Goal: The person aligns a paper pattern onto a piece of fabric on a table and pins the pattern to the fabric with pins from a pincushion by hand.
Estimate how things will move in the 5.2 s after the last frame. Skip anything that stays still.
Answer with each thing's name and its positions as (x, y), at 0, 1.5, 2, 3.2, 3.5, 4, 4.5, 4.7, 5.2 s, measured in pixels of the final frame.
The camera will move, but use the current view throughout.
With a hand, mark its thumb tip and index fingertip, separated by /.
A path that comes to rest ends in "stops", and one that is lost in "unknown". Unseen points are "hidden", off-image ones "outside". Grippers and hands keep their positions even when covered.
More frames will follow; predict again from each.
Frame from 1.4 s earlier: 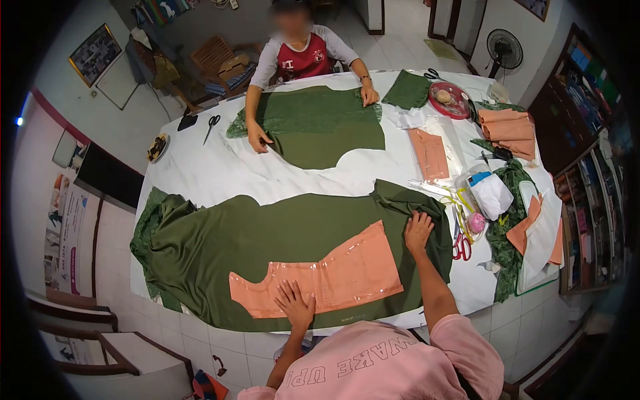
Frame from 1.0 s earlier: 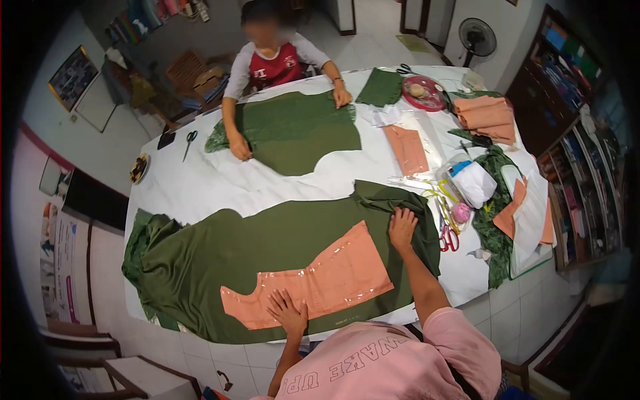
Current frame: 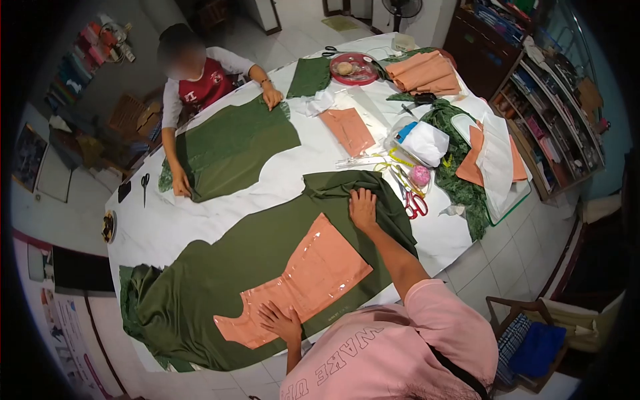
green lace piece: hidden hidden hidden (451, 83) (472, 43) (492, 59) (446, 70) (369, 59) (272, 122)
right hand: (351, 201)/(353, 192) (367, 275)/(370, 259) (396, 249)/(396, 248) (456, 56)/(454, 55) (505, 13)/(501, 10) (503, 8)/(493, 2) (428, 13)/(426, 15) (350, 9)/(349, 12) (262, 89)/(258, 91)

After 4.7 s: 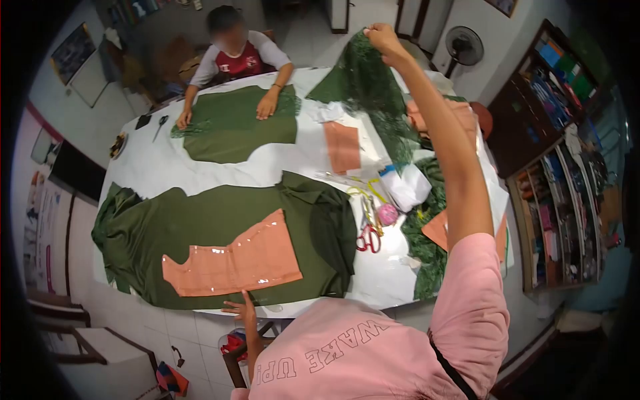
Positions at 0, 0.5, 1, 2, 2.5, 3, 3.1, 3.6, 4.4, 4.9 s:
green lace piece: (368, 85) (254, 114) hidden hidden hidden hidden hidden hidden hidden hidden
small olive green fabric scrap: hidden hidden hidden hidden (472, 198) (446, 169) (444, 168) (400, 97) (252, 134) (252, 134)
right hand: (364, 32)/(364, 34) (255, 85)/(253, 85) (385, 380)/(366, 383) (556, 333)/(567, 313) (548, 147)/(539, 134) (429, 169)/(430, 170) (428, 167)/(430, 168) (403, 70)/(403, 76) (299, 227)/(267, 218) (459, 357)/(445, 370)

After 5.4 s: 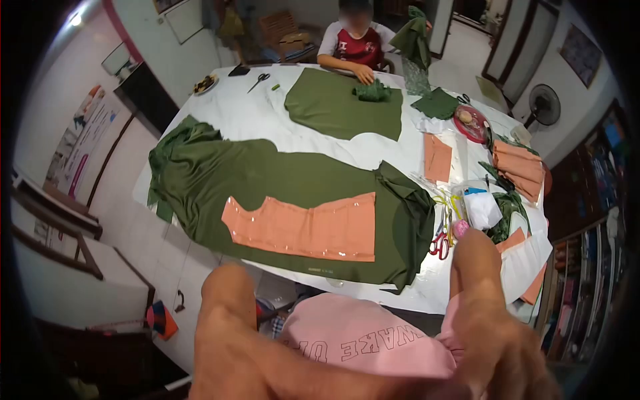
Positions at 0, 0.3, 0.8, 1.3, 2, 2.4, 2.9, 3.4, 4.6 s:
orange bodice paper pattern: (305, 229) (305, 229) (305, 229) (305, 229) (305, 229) (305, 229) (297, 230) (297, 230) (330, 232)
left hand: outside/(216, 364) (99, 360)/(73, 324) unknown

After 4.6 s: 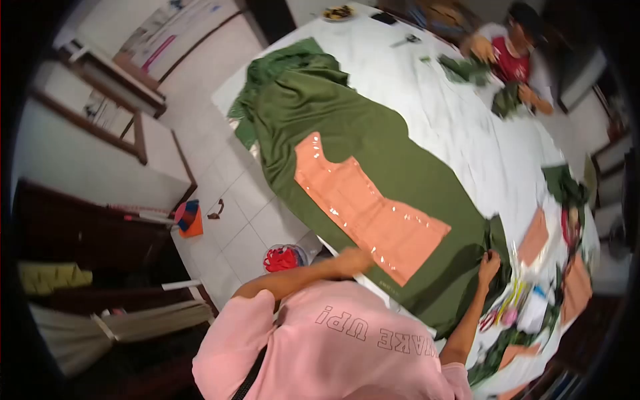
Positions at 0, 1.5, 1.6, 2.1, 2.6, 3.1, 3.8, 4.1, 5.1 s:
large olive green fabric: (375, 175) (435, 215) (434, 214) (407, 196) (390, 184) (403, 182) (440, 225) stops
orange bodice paper pattern: (370, 212) (370, 212) (370, 212) (412, 261) (406, 259) stops
left hand: (363, 266)/(365, 262) (443, 318)/(449, 315) (432, 289)/(436, 285) (307, 177)/(301, 170) (296, 162)/(287, 156) (351, 152)/(351, 144) (523, 180)/(523, 179) (542, 166)/(540, 163) (547, 182)/(551, 170)
right hand: (485, 254)/(490, 251) (510, 288)/(521, 283) (491, 284)/(505, 277) (386, 254)/(405, 241) (383, 247)/(404, 245) (406, 251)/(417, 248) (497, 205)/(492, 195) stops

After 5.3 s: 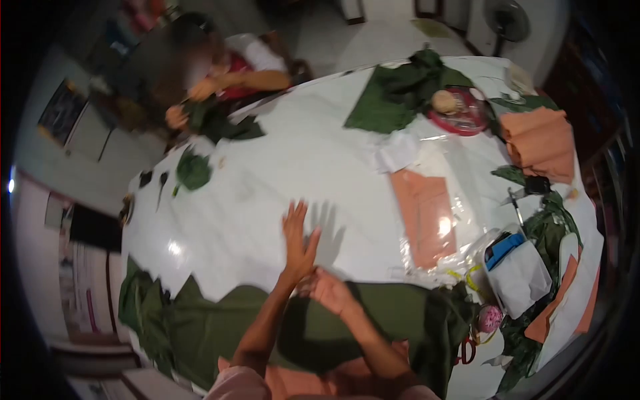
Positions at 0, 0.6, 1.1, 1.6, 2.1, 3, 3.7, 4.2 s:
large olive green fabric: (305, 332) (252, 327) (219, 339) (244, 339) (244, 333) (228, 335) (210, 334) (226, 331)
orange bodice paper pattern: (325, 383) (325, 383) (325, 383) (325, 383) (325, 383) (300, 380) (288, 382) (275, 389)
left hand: (316, 230)/(303, 207) (211, 384)/(209, 386) (177, 371)/(185, 366) (155, 367)/(166, 357) (159, 360)/(163, 355) (158, 314)/(160, 311) (159, 299)/(150, 289) (163, 312)/(156, 303)
right hand: (321, 269)/(305, 269) (335, 249)/(317, 237) (137, 387)/(134, 372) outside outside outside (308, 396)/(311, 395) outside

